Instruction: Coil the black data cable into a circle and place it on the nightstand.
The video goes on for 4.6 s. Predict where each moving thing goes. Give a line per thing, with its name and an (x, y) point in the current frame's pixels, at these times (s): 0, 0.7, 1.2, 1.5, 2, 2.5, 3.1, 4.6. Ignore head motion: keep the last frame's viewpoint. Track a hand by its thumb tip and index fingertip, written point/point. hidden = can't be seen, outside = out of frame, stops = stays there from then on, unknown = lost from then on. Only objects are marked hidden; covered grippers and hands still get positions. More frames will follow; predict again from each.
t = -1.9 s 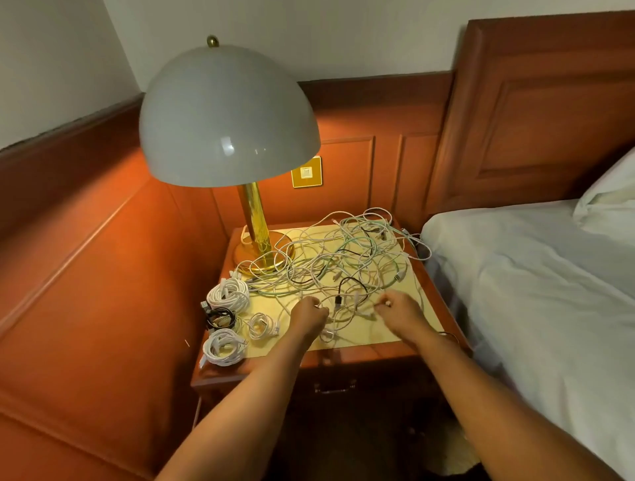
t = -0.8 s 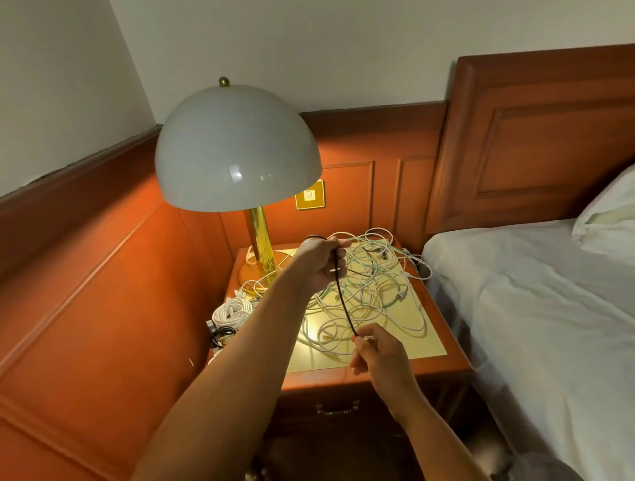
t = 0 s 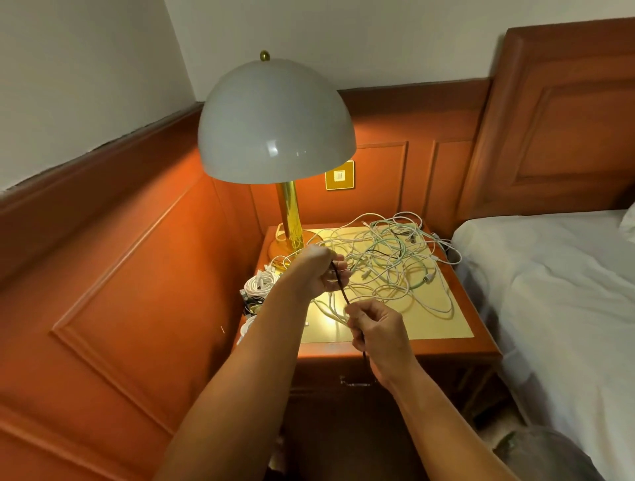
black data cable: (343, 292) (334, 279) (332, 263) (336, 245) (331, 259) (329, 277) (338, 277) (341, 270)
left hand: (336, 261)/(344, 260) (317, 234)/(334, 233) (335, 254)/(344, 266) (333, 258)/(342, 270) (320, 248)/(336, 245) (320, 259)/(333, 255) (339, 279)/(347, 286) (336, 269)/(349, 269)
right hand: (349, 309)/(343, 313) (349, 316)/(336, 327) (348, 256)/(367, 265) (344, 216)/(347, 217) (354, 275)/(339, 265) (341, 322)/(328, 326) (336, 250)/(356, 250) (364, 253)/(356, 257)

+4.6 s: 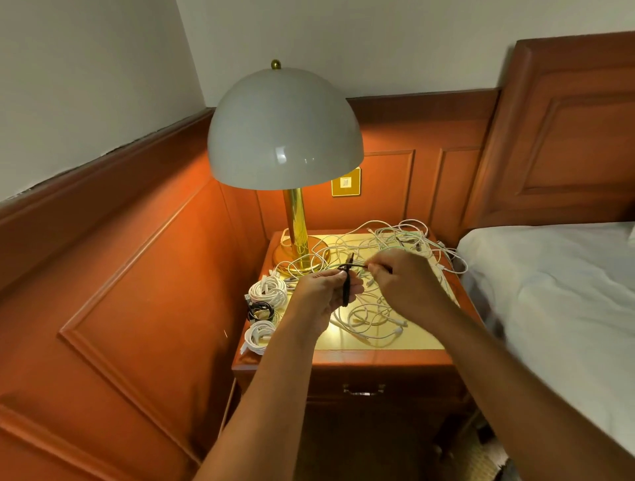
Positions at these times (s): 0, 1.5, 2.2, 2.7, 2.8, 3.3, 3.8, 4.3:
black data cable: (348, 278) (368, 294) (363, 294) (371, 291) (374, 286) (368, 283) (361, 294) (379, 294)
left hand: (343, 277)/(357, 277) (359, 283)/(356, 295) (347, 284)/(349, 289) (355, 280)/(356, 283) (358, 278)/(357, 285) (357, 275)/(365, 287) (350, 285)/(357, 292) (365, 286)/(371, 287)
right hand: (372, 261)/(364, 265) (383, 285)/(381, 282) (387, 287)/(383, 285) (392, 274)/(386, 274) (392, 277)/(389, 275) (380, 279)/(381, 275) (400, 313)/(389, 314) (402, 305)/(405, 294)

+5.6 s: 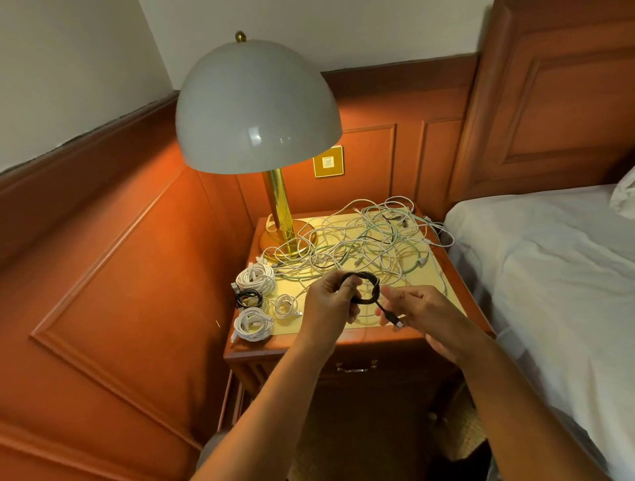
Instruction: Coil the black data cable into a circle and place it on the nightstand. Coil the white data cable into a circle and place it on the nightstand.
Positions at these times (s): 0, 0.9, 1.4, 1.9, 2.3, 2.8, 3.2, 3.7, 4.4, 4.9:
black data cable: (362, 289) (282, 300) (280, 296) (282, 301) stops
white data cable: hidden hidden hidden hidden (335, 295) (360, 288) (379, 246) (335, 256) (341, 243) (335, 216)
left hand: (354, 280)/(361, 282) (277, 302)/(279, 304) (274, 295)/(272, 295) (276, 300)/(276, 296) (271, 293)/(277, 285) (332, 286)/(341, 292) (350, 220)/(369, 229) (328, 202)/(346, 209) (339, 228)/(350, 248) (333, 223)/(346, 236)
right hand: (380, 289)/(374, 311) (293, 290)/(295, 296) (290, 291)/(293, 295) (293, 293)/(297, 300) (331, 270)/(326, 272) (375, 267)/(370, 267) (381, 248)/(378, 248) (336, 284)/(339, 289) (351, 238)/(363, 247) (349, 197)/(355, 200)

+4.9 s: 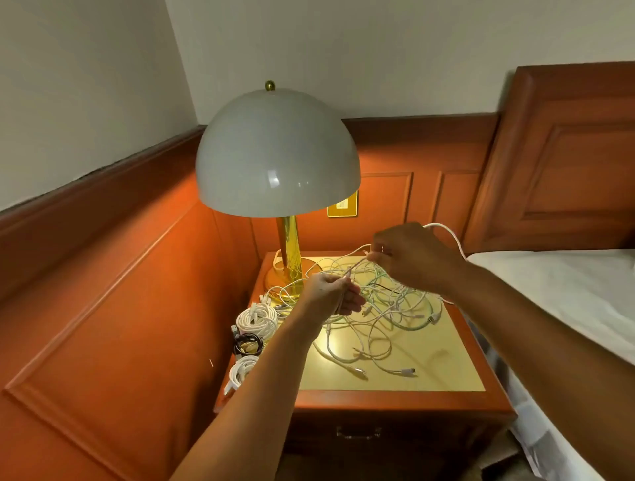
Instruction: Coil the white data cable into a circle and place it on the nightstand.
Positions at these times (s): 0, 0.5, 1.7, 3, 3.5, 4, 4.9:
white data cable: (350, 273) (344, 294) (326, 279) (336, 269) (341, 261) (339, 263) (341, 272)
left hand: (347, 278)/(360, 293) (334, 276)/(354, 271) (319, 263)/(339, 261) (336, 261)/(348, 261) (335, 247)/(352, 242) (340, 255)/(354, 267) (337, 252)/(357, 252)
right hand: (366, 254)/(373, 257) (352, 319)/(350, 337) (341, 308)/(325, 301) (352, 270)/(341, 262) (345, 299)/(333, 311) (343, 244)/(352, 246) (346, 328)/(333, 324)

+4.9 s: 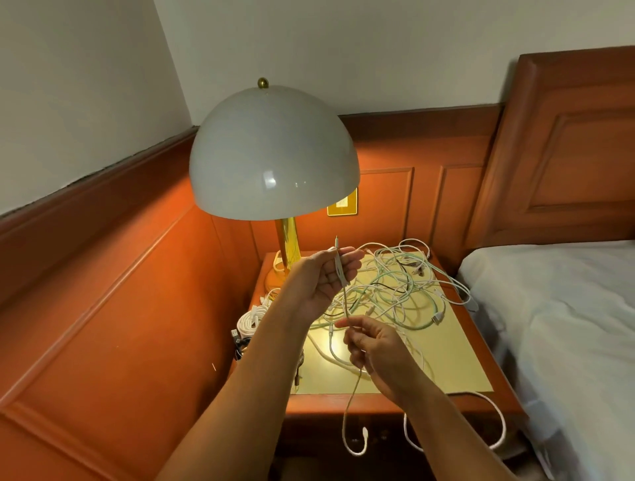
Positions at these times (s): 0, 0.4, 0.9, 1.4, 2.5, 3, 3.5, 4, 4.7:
white data cable: (341, 275) (342, 327) (346, 339) (343, 326) (363, 333) (368, 335) (356, 340) (334, 357) (357, 393)
left hand: (337, 254)/(357, 254) (345, 313)/(364, 325) (349, 326)/(363, 336) (338, 306)/(358, 307) (357, 329)/(381, 343) (356, 325)/(387, 343) (347, 348)/(377, 355) (301, 349)/(334, 354) (352, 368)/(348, 376)
right hand: (348, 332)/(335, 328) (354, 308)/(360, 314) (360, 305)/(354, 311) (354, 370)/(349, 397) (362, 341)/(365, 325) (366, 344)/(372, 332) (356, 347)/(360, 338) (344, 340)/(348, 338) (351, 368)/(354, 361)

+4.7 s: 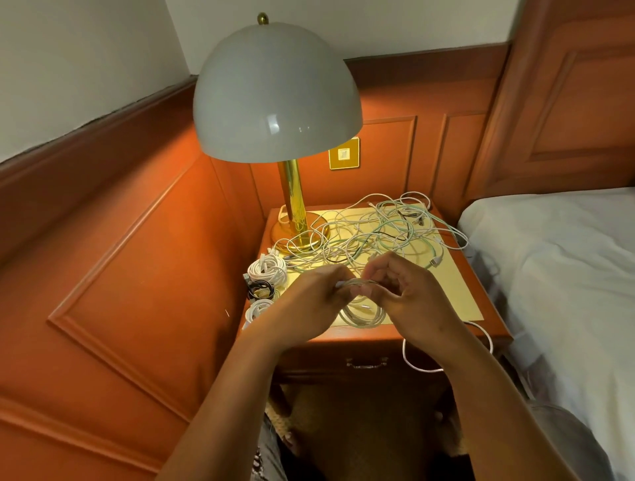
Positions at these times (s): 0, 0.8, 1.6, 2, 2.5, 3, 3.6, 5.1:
white data cable: (361, 303) (373, 314) (364, 297) (364, 298) (350, 298) (352, 293) (356, 300) (326, 320)
left hand: (357, 284)/(353, 292) (364, 298)/(364, 302) (354, 279)/(354, 281) (352, 283)/(353, 284) (337, 287)/(336, 292) (340, 287)/(338, 294) (348, 292)/(348, 302) (318, 320)/(321, 315)
right hand: (356, 283)/(359, 275) (400, 277)/(380, 261) (378, 288)/(369, 277) (352, 305)/(353, 286) (378, 301)/(376, 298) (373, 302)/(367, 298) (364, 299)/(357, 296) (335, 314)/(335, 317)

